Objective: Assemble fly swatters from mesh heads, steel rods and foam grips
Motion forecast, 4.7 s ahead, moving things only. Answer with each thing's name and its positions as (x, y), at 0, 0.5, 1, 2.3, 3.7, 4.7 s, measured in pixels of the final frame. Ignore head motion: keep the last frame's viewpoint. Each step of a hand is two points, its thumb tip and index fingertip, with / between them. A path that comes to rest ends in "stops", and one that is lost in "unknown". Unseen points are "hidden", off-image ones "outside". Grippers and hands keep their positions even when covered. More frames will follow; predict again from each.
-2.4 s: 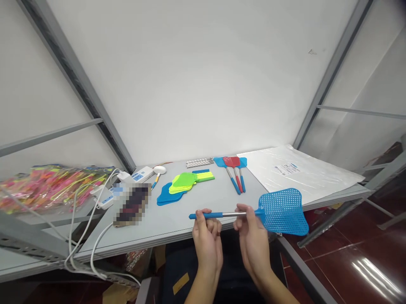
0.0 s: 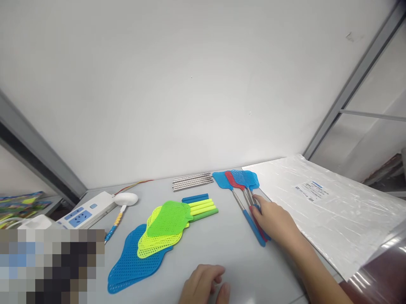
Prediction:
blue foam grip: (195, 199) (195, 199) (195, 204) (206, 196) (219, 230) (209, 226)
telescopic steel rod: hidden hidden hidden hidden (244, 207) (240, 218)
right hand: (255, 206)/(254, 198) (233, 203)/(229, 196) (198, 221)/(195, 224) (211, 204)/(211, 206) (250, 198)/(261, 208) (248, 200)/(264, 213)

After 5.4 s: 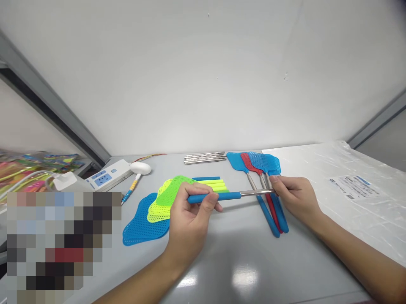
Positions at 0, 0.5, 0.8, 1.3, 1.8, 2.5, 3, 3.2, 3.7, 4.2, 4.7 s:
blue foam grip: (214, 198) (237, 212) (240, 222) (239, 222) (229, 223) (193, 193) (171, 174) (176, 176) hidden hidden hidden
telescopic steel rod: (257, 193) (265, 203) (254, 217) (248, 219) (238, 218) (180, 145) (182, 158) (189, 161) (210, 168) (239, 194) (237, 193)
blue mesh swatter head: (143, 220) (143, 220) (143, 220) (143, 220) (143, 220) (143, 220) (148, 235) (161, 232) (247, 172) (262, 151) (264, 160)
left hand: (215, 192)/(206, 196) (238, 213)/(229, 216) (241, 226)/(235, 230) (238, 228)/(230, 231) (237, 227)/(232, 229) (175, 164)/(185, 174) (177, 170)/(179, 175) (182, 172)/(183, 176) (205, 182)/(210, 193) (230, 205)/(231, 218) (228, 202)/(231, 216)
right hand: (272, 178)/(289, 197) (270, 189)/(283, 206) (254, 216)/(269, 217) (250, 221)/(262, 226) (239, 223)/(241, 221) (219, 240)/(207, 238) outside/(150, 249) (171, 299)/(159, 253) (269, 177)/(267, 157) (267, 160)/(265, 166) (266, 165)/(259, 183)

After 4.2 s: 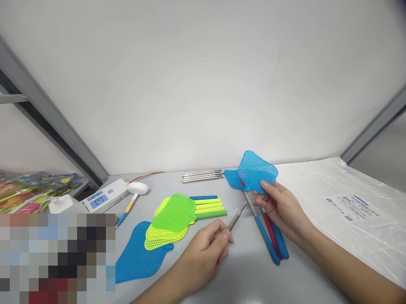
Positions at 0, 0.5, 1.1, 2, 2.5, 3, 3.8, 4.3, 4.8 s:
telescopic steel rod: (237, 217) (235, 216) (233, 215) (238, 221) (236, 223) (236, 222) (237, 230) (236, 231) (253, 214)
blue mesh swatter head: (258, 171) (260, 181) (258, 180) (265, 186) (265, 188) (264, 188) (265, 191) (282, 178) (300, 163)
left hand: (227, 230)/(229, 245) (226, 227)/(229, 243) (223, 226)/(227, 239) (227, 231)/(231, 246) (228, 233)/(230, 249) (227, 232)/(230, 247) (233, 236)/(238, 251) (233, 232)/(242, 243) (230, 238)/(236, 255)
right hand: (262, 182)/(261, 188) (261, 187)/(256, 206) (258, 186)/(261, 211) (264, 196)/(275, 206) (262, 197)/(274, 209) (254, 196)/(267, 211) (253, 204)/(257, 211) unknown

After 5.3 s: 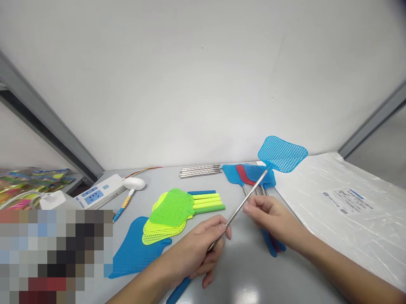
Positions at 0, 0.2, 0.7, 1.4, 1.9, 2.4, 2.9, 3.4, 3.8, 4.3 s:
blue foam grip: (180, 291) (182, 293) (169, 289) (156, 290) (160, 295) (163, 292) (157, 283) (148, 284) (163, 242) (174, 207)
telescopic steel rod: (240, 208) (247, 213) (258, 203) (269, 197) (273, 199) (278, 200) (290, 186) (291, 185) (291, 193) (298, 175)
blue mesh swatter head: (282, 154) (299, 159) (331, 141) (344, 133) (363, 122) (376, 124) (403, 108) outside hidden hidden
left hand: (226, 224)/(232, 237) (231, 231)/(235, 244) (227, 232)/(223, 251) (224, 236)/(218, 255) (225, 237)/(224, 262) (228, 237)/(225, 262) (221, 231)/(210, 252) (220, 233)/(213, 255) (208, 229)/(198, 251) (190, 201)/(180, 216)
right hand: (244, 205)/(257, 218) (237, 212)/(247, 229) (265, 182)/(275, 202) (297, 157)/(310, 176) (269, 183)/(276, 205) (258, 195)/(267, 220) (299, 159)/(307, 180) (300, 163)/(298, 186) (287, 175)/(293, 204) (310, 157)/(313, 178)

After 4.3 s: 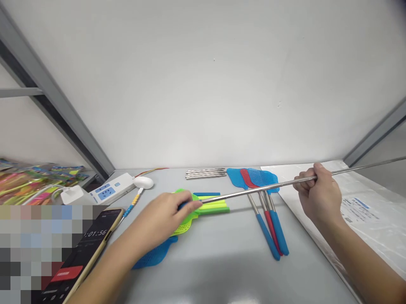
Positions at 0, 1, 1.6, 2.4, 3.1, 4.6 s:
blue foam grip: (183, 205) (200, 207) (225, 217) (154, 186) (219, 219) (271, 235)
telescopic steel rod: (301, 180) (301, 188) (299, 188) (236, 185) (259, 211) (259, 208)
blue mesh swatter head: hidden (399, 161) (391, 151) (343, 186) (318, 204) (248, 172)
left hand: (198, 201)/(188, 215) (198, 198)/(198, 203) (228, 217)/(224, 220) (145, 175)/(150, 184) (225, 217)/(223, 214) (247, 251)/(240, 256)
right hand: (313, 163)/(316, 184) (288, 177)/(291, 199) (273, 184)/(275, 209) (307, 170)/(291, 170) (275, 192)/(252, 199) (257, 191)/(267, 205)

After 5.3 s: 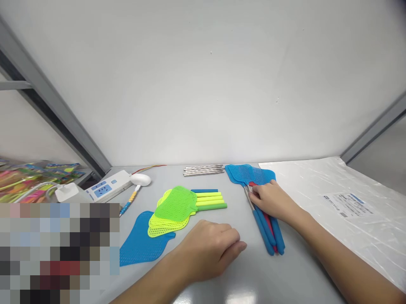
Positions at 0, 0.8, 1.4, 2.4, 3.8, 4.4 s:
telescopic steel rod: hidden hidden hidden (255, 205) (244, 208) (246, 200)
green foam grip: (212, 207) (212, 207) (212, 207) (216, 208) (218, 215) (211, 205)
left hand: (242, 245)/(234, 250) (233, 239)/(221, 243) (238, 247)/(224, 247) (208, 215)/(204, 212) (214, 211)/(213, 208) (200, 203)/(200, 201)
right hand: (249, 190)/(261, 203) (221, 182)/(227, 190) unknown

